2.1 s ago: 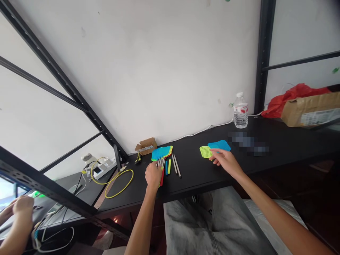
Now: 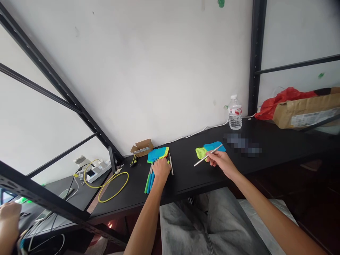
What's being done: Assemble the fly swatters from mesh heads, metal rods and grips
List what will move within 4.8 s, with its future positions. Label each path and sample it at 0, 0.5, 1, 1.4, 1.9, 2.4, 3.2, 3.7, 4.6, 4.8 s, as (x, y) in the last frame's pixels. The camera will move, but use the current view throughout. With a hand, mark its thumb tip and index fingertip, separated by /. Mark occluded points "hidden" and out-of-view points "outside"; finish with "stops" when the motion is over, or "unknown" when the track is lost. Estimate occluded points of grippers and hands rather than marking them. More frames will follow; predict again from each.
metal rod: (208, 155) (209, 153) (206, 155) (206, 156) (204, 158) (199, 158) (197, 161) (197, 162) (192, 157) (191, 157)
yellow-green grip: (168, 163) (186, 161) (186, 163) (186, 164) (188, 164) (187, 163) (187, 164) (187, 166) hidden hidden
left hand: (166, 164)/(166, 166) (185, 164)/(187, 159) (186, 165)/(189, 162) (187, 165)/(189, 162) (187, 166)/(191, 163) (185, 165)/(188, 162) (185, 166)/(189, 162) (188, 167)/(189, 164) (184, 164)/(185, 162) (183, 164)/(185, 162)
right hand: (208, 152)/(207, 158) (211, 150)/(207, 152) (209, 152)/(204, 155) (209, 153)/(204, 155) (205, 156)/(200, 159) (207, 153)/(205, 152) (203, 160)/(201, 159) (202, 161)/(202, 164) (201, 160)/(198, 146) (200, 160)/(200, 147)

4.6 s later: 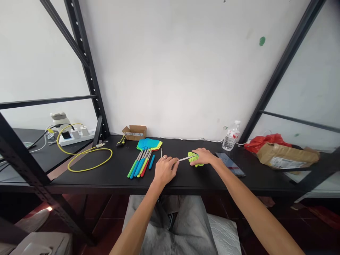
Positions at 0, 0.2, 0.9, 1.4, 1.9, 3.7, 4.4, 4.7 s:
yellow-green mesh head: (195, 159) (195, 159) (189, 157) (183, 158) (197, 151) (197, 152) stops
metal rod: (186, 159) (185, 158) (184, 158) (180, 156) (178, 153) (178, 159) stops
left hand: (178, 162)/(179, 161) (178, 162)/(179, 161) (177, 161)/(178, 161) (174, 160)/(175, 159) (171, 159)/(171, 159) (171, 163)/(171, 162) stops
right hand: (191, 165)/(192, 151) (191, 165)/(193, 153) (184, 161)/(192, 154) (180, 154)/(184, 154) (198, 146)/(197, 146) (202, 148)/(200, 144) (200, 148)/(199, 144) (199, 148)/(198, 143)

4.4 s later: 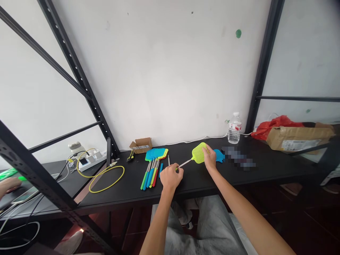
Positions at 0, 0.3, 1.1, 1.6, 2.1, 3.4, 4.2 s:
yellow-green mesh head: (200, 152) (199, 152) (198, 152) (197, 153) (197, 153) (164, 143) (158, 150)
metal rod: (184, 163) (184, 162) (183, 164) (183, 164) (183, 164) (157, 154) (153, 160)
left hand: (179, 168)/(179, 169) (178, 169)/(178, 169) (179, 169)/(178, 170) (178, 169)/(180, 166) (179, 170)/(180, 166) (154, 161)/(154, 161) (152, 165)/(151, 166)
right hand: (204, 148)/(202, 144) (202, 148)/(201, 143) (200, 148)/(201, 143) (199, 150)/(200, 144) (199, 150)/(198, 145) (202, 148)/(198, 148) (201, 149)/(198, 151)

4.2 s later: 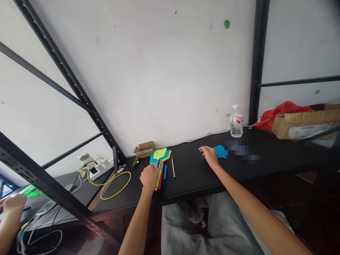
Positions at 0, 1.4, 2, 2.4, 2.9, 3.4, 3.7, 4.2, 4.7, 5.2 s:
metal rod: (173, 167) (187, 157) (186, 157) (186, 158) (187, 159) (192, 157) stops
blue grip: (165, 172) (165, 172) (165, 172) (165, 172) (165, 172) (173, 167) (177, 165) (181, 168) stops
left hand: (156, 168)/(155, 169) (179, 162)/(180, 163) (180, 164)/(180, 165) (181, 164)/(180, 166) (184, 164)/(184, 165) (174, 169)/(175, 164) (176, 170)/(178, 161) (180, 170)/(182, 165) (183, 169)/(184, 166) (184, 167)/(185, 166)
right hand: (202, 147)/(199, 150) (197, 151)/(195, 148) (199, 153)/(195, 150) (198, 154)/(195, 153) (194, 153)/(195, 152) (198, 148)/(200, 150) stops

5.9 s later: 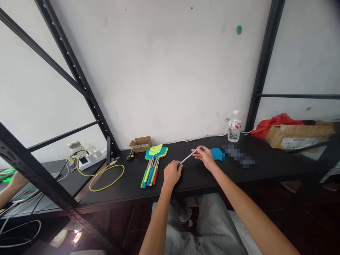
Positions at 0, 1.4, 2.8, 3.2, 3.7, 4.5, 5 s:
metal rod: (191, 154) (186, 158) stops
blue grip: (178, 166) (178, 165) (163, 176) stops
blue mesh head: (216, 154) (216, 154) (216, 154) (192, 156) (190, 159) (199, 146) (198, 146)
right hand: (197, 147)/(198, 150) (192, 153)/(190, 155) (200, 155)/(204, 148) (194, 156)/(198, 150) (192, 157)/(192, 154) (199, 148)/(199, 150) (198, 149)/(198, 150)

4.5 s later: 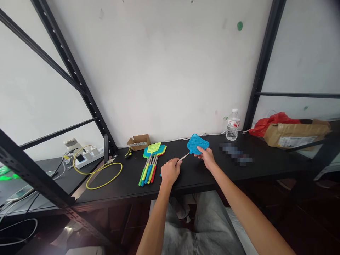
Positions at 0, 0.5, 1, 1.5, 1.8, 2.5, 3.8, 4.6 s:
blue mesh head: (197, 145) (197, 144) (196, 143) (195, 144) (196, 144) (195, 145) (155, 148) (169, 147)
bunch of colorful fly swatters: (151, 162) (151, 162) (151, 162) (151, 162) (151, 162) (151, 162) (153, 160) (167, 159)
left hand: (180, 161)/(180, 162) (180, 161)/(180, 162) (179, 160)/(179, 161) (179, 160)/(178, 161) (179, 160)/(178, 160) (179, 160)/(179, 161) (157, 159)/(149, 157) (171, 165)/(164, 156)
right hand: (197, 147)/(197, 148) (196, 147)/(196, 148) (195, 147)/(196, 149) (194, 148)/(195, 150) (194, 149)/(195, 151) (194, 151)/(194, 152) (193, 149)/(190, 154) (193, 149)/(190, 154)

